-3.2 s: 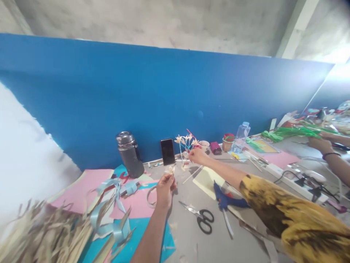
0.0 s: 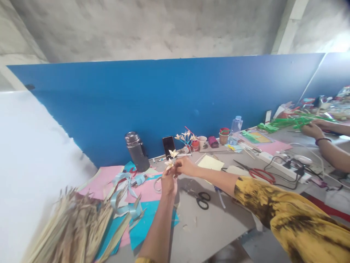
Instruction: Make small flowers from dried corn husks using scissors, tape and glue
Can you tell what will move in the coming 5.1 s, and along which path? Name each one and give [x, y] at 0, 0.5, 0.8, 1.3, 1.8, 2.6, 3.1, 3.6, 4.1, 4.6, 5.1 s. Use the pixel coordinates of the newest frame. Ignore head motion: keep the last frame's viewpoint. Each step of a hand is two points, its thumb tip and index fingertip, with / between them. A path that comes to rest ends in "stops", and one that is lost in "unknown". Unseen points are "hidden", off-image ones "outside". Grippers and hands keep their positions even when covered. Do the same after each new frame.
small corn husk flower: [170, 164] [166, 163] [167, 164] [166, 165] [167, 158] [175, 210] [163, 215] [128, 219] [168, 194] [177, 192] [175, 190]
corn husk flower on white stem: [173, 154] [179, 137] [174, 137] stops
left hand: [175, 167]/[174, 167] [172, 167]/[169, 168] [171, 167]/[169, 169] [171, 167]/[168, 170] [174, 163]/[170, 166] [176, 217]/[172, 223] [162, 222]/[160, 228] [135, 225]/[133, 230] [174, 200]/[173, 204] [182, 199]/[181, 205] [179, 195]/[179, 197]
right hand: [177, 171]/[176, 172] [177, 153]/[178, 152] [175, 153]/[176, 153] [183, 147]/[185, 146] [248, 175]/[249, 180] [191, 174]/[194, 174] [168, 164]/[168, 161] [172, 167]/[170, 169] [181, 204]/[182, 206] [183, 198]/[180, 196] [187, 201]/[186, 200]

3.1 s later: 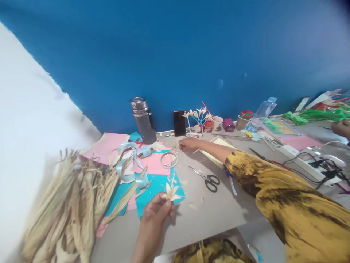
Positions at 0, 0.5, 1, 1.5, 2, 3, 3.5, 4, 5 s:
small corn husk flower: [171, 193] [135, 193] [179, 174] [191, 174] stops
left hand: [171, 200]/[167, 204] [142, 200]/[140, 203] [185, 181]/[183, 184] [197, 183]/[193, 187] [193, 178]/[191, 179] [193, 179]/[192, 179] stops
right hand: [177, 141]/[177, 137] [186, 146]/[184, 147] [194, 188]/[194, 188] [198, 183]/[193, 178] [202, 186]/[201, 184] [204, 186]/[204, 185] stops

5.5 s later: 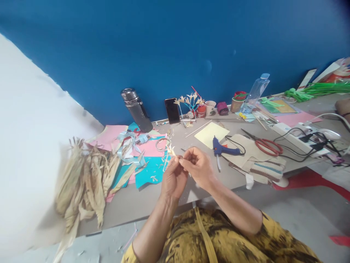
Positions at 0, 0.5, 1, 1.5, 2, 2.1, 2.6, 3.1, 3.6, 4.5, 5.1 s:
small corn husk flower: [173, 153] [173, 154] [163, 164] [153, 174] [169, 168] [171, 169] [175, 170] [186, 159] [187, 162] [161, 158] [161, 157]
left hand: [179, 157]/[178, 159] [178, 160]/[179, 159] [150, 158]/[152, 161] [136, 159]/[137, 169] [152, 150]/[154, 162] [155, 150]/[157, 162] [163, 152]/[164, 160] [157, 159]/[154, 154] [184, 164]/[185, 159] [164, 164]/[163, 169] [167, 165]/[166, 171]
right hand: [181, 162]/[185, 161] [181, 163]/[187, 162] [185, 160]/[187, 160] [174, 162]/[176, 162] [180, 165]/[176, 165] [180, 165]/[179, 164] [183, 163]/[185, 161] [192, 152]/[192, 150] [189, 151]/[190, 149] [186, 204]/[177, 203] [177, 175]/[178, 181]

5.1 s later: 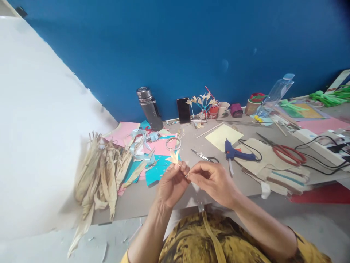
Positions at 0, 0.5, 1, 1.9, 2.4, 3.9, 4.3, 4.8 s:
small corn husk flower: [174, 156] [178, 156] [178, 155] [184, 152] [186, 153] [189, 155] [190, 156] [194, 158]
left hand: [180, 164]/[178, 170] [183, 163]/[182, 167] [184, 163]/[183, 169] [190, 162]/[188, 164] [194, 162]/[192, 166] [195, 163]/[194, 168] [196, 163]/[194, 170] [199, 167]/[196, 172]
right hand: [190, 175]/[191, 181] [193, 175]/[194, 181] [192, 172]/[193, 179] [192, 166]/[194, 173] [197, 168]/[198, 174] [199, 172]/[200, 176] [199, 173]/[200, 178] [201, 173]/[202, 180]

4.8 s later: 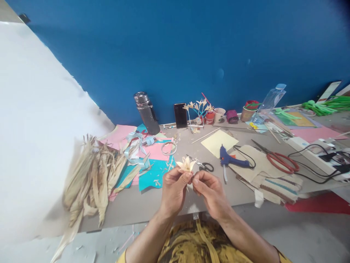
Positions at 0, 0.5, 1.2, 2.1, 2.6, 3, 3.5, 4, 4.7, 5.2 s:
small corn husk flower: [186, 164] [186, 163] [188, 166] [187, 168] [187, 168] [194, 155] [197, 159] [184, 152] [178, 153] [183, 153]
left hand: [191, 174]/[188, 178] [193, 173]/[190, 176] [194, 173]/[191, 176] [194, 175]/[191, 180] [193, 175]/[191, 180] [195, 169]/[193, 164] [195, 163]/[194, 167] [183, 157]/[185, 160] [177, 156]/[177, 160] [180, 156]/[179, 160]
right hand: [193, 180]/[195, 187] [193, 180]/[195, 187] [195, 181]/[197, 189] [194, 183]/[196, 190] [194, 181]/[196, 189] [199, 169]/[199, 173] [195, 166]/[195, 165] [183, 158]/[182, 158] [181, 155]/[180, 159] [182, 159]/[180, 164]

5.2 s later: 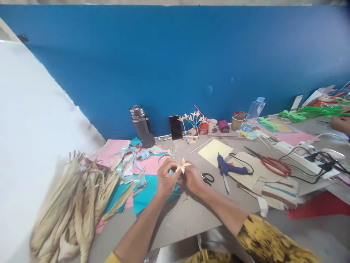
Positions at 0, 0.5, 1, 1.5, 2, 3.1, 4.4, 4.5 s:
small corn husk flower: [183, 165] [185, 166] [172, 156] [172, 157] [173, 156] [177, 158] [176, 161] [176, 162]
left hand: [180, 167]/[179, 172] [181, 168]/[184, 168] [176, 163]/[174, 166] [176, 163]/[174, 168] [175, 161]/[175, 166] [179, 163]/[178, 169] [179, 164]/[177, 166] [179, 164]/[177, 166]
right hand: [181, 171]/[180, 177] [182, 168]/[178, 173] [178, 170]/[175, 172] [179, 169]/[177, 170] [180, 169]/[177, 171] [180, 162]/[181, 164] [180, 164]/[179, 167] [180, 165]/[179, 167]

